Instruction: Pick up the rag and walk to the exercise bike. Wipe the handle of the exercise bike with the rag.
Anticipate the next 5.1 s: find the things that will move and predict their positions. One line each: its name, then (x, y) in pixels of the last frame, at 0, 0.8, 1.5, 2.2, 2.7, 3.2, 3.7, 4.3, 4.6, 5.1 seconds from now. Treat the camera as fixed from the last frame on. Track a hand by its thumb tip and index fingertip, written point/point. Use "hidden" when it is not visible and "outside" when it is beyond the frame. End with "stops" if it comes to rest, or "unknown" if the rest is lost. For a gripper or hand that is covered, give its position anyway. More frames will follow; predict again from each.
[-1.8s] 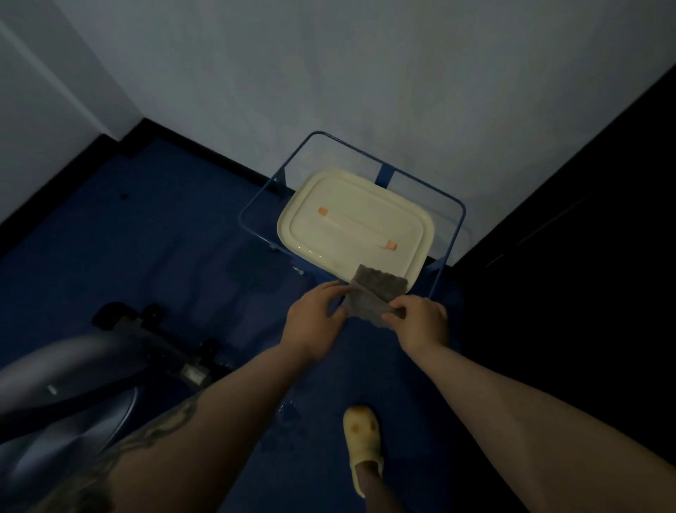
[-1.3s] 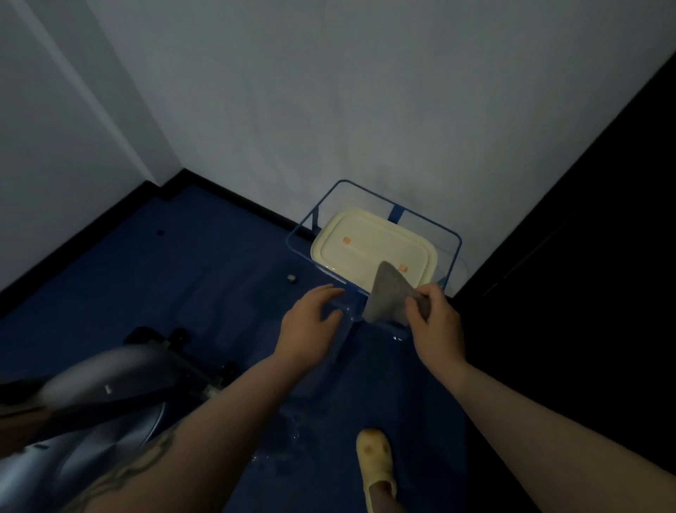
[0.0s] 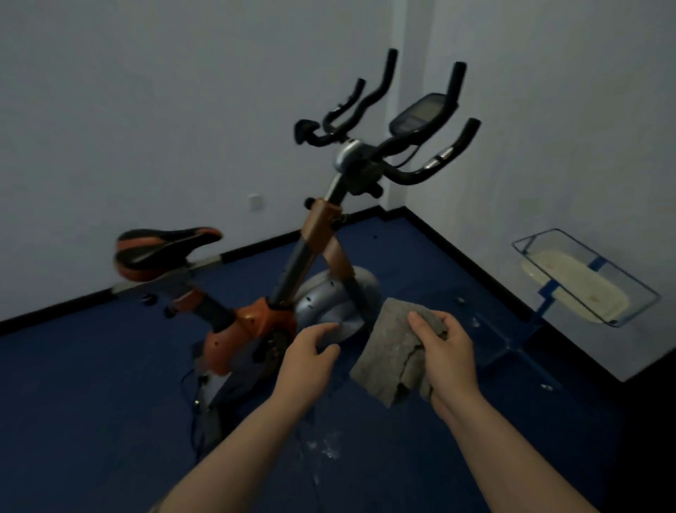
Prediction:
gray rag: (395, 350) (55, 368) (50, 266) (35, 229) (104, 192) (162, 154) (199, 148) (280, 117) (305, 121) (305, 128)
left hand: (335, 343)/(340, 322) (16, 348)/(33, 324) (31, 255)/(45, 241) outside/(11, 209) (92, 174)/(96, 167) (163, 137)/(170, 135) (213, 136)/(217, 134) (288, 121)/(292, 119) (312, 117)/(317, 118) (317, 122)/(323, 121)
right hand: (412, 313)/(413, 315) (69, 329)/(84, 329) (58, 239)/(65, 241) (43, 215)/(45, 216) (112, 180)/(113, 182) (170, 145)/(168, 146) (205, 139)/(206, 140) (282, 111)/(287, 110) (300, 122)/(311, 122) (303, 128)/(309, 127)

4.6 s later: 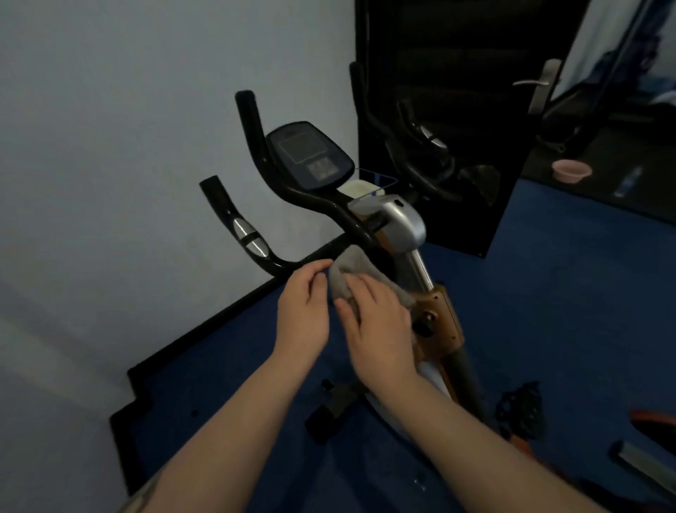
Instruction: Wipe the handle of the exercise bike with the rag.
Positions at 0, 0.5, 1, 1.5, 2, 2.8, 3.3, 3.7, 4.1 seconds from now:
gray rag: (355, 273) (362, 283) (342, 259) (360, 290) (372, 260) (379, 268) (375, 269) (370, 276) (390, 277)
left hand: (320, 272)/(333, 258) (330, 266)/(338, 249) (329, 267)/(338, 249) (331, 253)/(343, 252) (333, 251)/(341, 255) (308, 251)/(337, 257) (307, 249)/(341, 257) (311, 248)/(342, 257) (340, 250)/(359, 249)
right hand: (340, 296)/(344, 270) (362, 286)/(356, 276) (346, 256)/(336, 242) (373, 299)/(350, 286) (374, 264)/(365, 244) (387, 279)/(382, 248) (378, 300)/(358, 284) (382, 304)/(365, 279) (392, 282)/(394, 254)

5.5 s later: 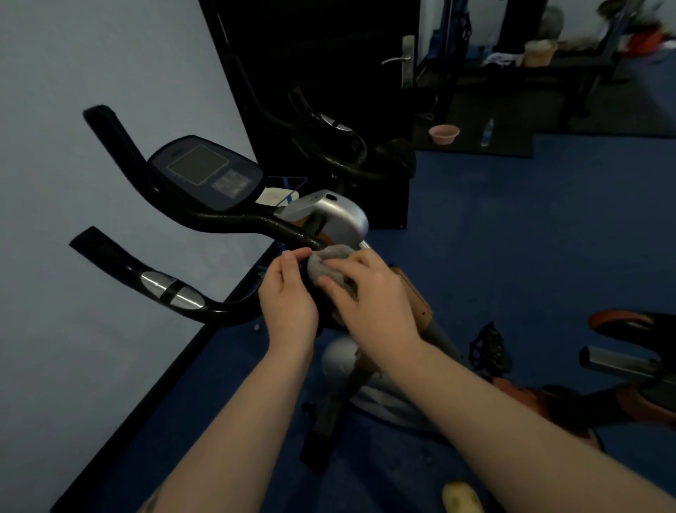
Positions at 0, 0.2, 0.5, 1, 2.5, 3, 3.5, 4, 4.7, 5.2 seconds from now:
gray rag: (331, 267) (337, 298) (319, 285) (349, 263) (313, 262) (318, 208) (296, 229) (299, 225) (260, 227) (303, 235)
left hand: (287, 253)/(313, 250) (280, 251)/(314, 250) (267, 253)/(302, 249) (293, 272)/(293, 268) (282, 278)/(307, 277) (300, 260)/(309, 258) (292, 254)/(304, 271) (288, 259)/(303, 276) stops
right hand: (319, 277)/(320, 258) (330, 307)/(327, 289) (316, 304)/(306, 283) (355, 276)/(347, 254) (319, 257)/(302, 241) (324, 204)/(315, 189) (294, 232)/(282, 217) (305, 235)/(292, 221) (263, 222)/(240, 212) (304, 239)/(286, 224)

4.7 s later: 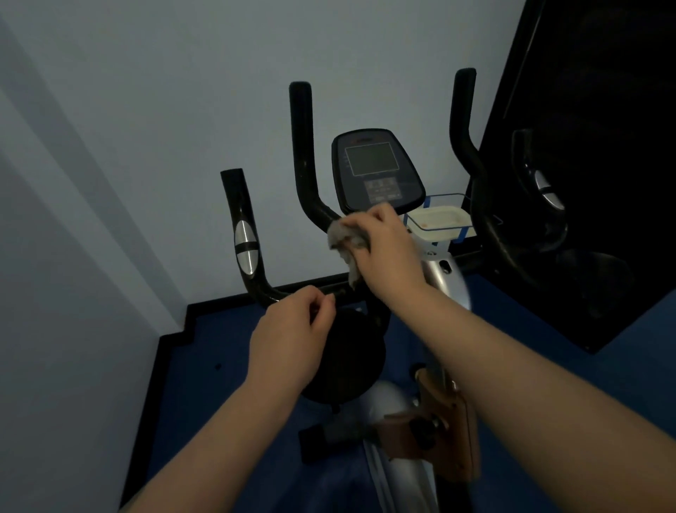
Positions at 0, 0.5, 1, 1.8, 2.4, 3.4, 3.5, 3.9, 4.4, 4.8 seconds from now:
gray rag: (346, 244) (372, 280) (377, 286) (376, 280) (392, 324) (336, 349) (334, 349) (330, 349) (370, 317) (370, 315)
left hand: (331, 294)/(331, 319) (331, 294)/(332, 317) (329, 293)/(331, 319) (329, 294)/(332, 316) (324, 291)/(337, 310) (308, 284)/(339, 307) (308, 283)/(339, 308) (302, 281)/(338, 308) (300, 291)/(334, 304) (300, 305)/(323, 311)
right hand: (352, 242)/(340, 221) (371, 284)/(365, 259) (367, 292)/(371, 268) (365, 278)/(370, 261) (380, 327)/(385, 314) (326, 368)/(338, 338) (325, 363)/(335, 331) (317, 366)/(325, 335) (364, 340)/(367, 304) (361, 318)/(362, 296)

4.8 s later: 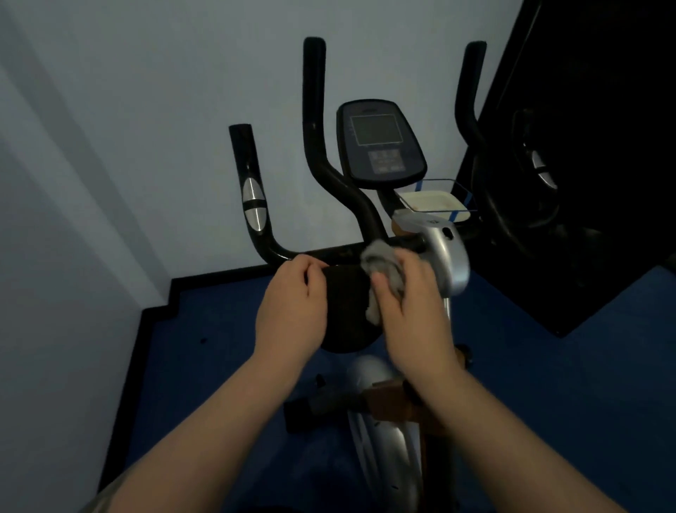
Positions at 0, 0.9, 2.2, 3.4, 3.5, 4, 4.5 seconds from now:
gray rag: (380, 271) (351, 261) (400, 266) (407, 245) (407, 246) (397, 236) (381, 240)
left hand: (312, 259)/(332, 268) (310, 262)/(331, 275) (317, 258)/(332, 275) (346, 249)/(341, 280) (346, 249)/(340, 280) (343, 249)/(342, 281) (341, 251)/(356, 270)
right hand: (372, 272)/(373, 253) (348, 262)/(355, 249) (407, 262)/(399, 264) (398, 258)/(398, 238) (402, 253)/(400, 238) (387, 253)/(385, 230) (367, 256)/(368, 239)

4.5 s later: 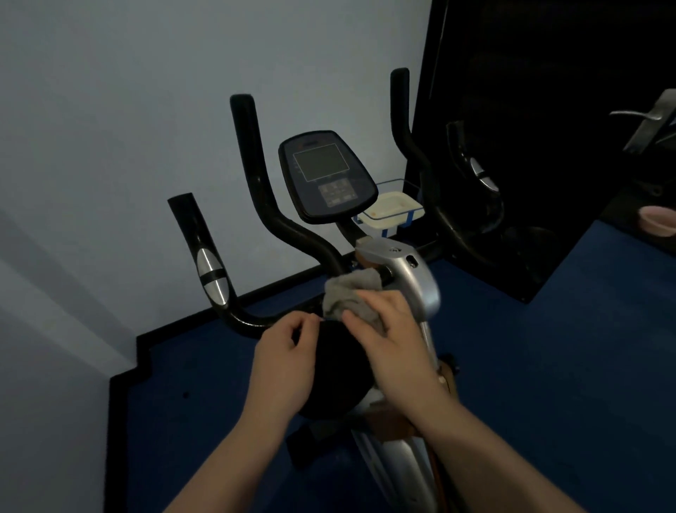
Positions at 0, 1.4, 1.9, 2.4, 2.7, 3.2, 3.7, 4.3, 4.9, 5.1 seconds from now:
gray rag: (352, 296) (319, 348) (331, 360) (365, 266) (335, 257) (299, 299) (274, 314) (253, 323) (244, 308) (283, 312)
left hand: (314, 310)/(333, 326) (277, 343)/(313, 325) (301, 329)/(327, 316) (312, 326)/(332, 311) (303, 327)/(322, 313) (274, 324)/(285, 310) (207, 306)/(204, 278) (199, 310)/(204, 280) (202, 316)/(206, 289) (227, 307)/(235, 282)
right hand: (341, 313)/(339, 298) (308, 381)/(311, 353) (330, 384)/(320, 355) (364, 280)/(359, 269) (336, 266)/(330, 253) (318, 308)/(297, 297) (287, 317)/(261, 310) (259, 341)/(255, 321) (228, 323)/(234, 293) (293, 323)/(283, 306)

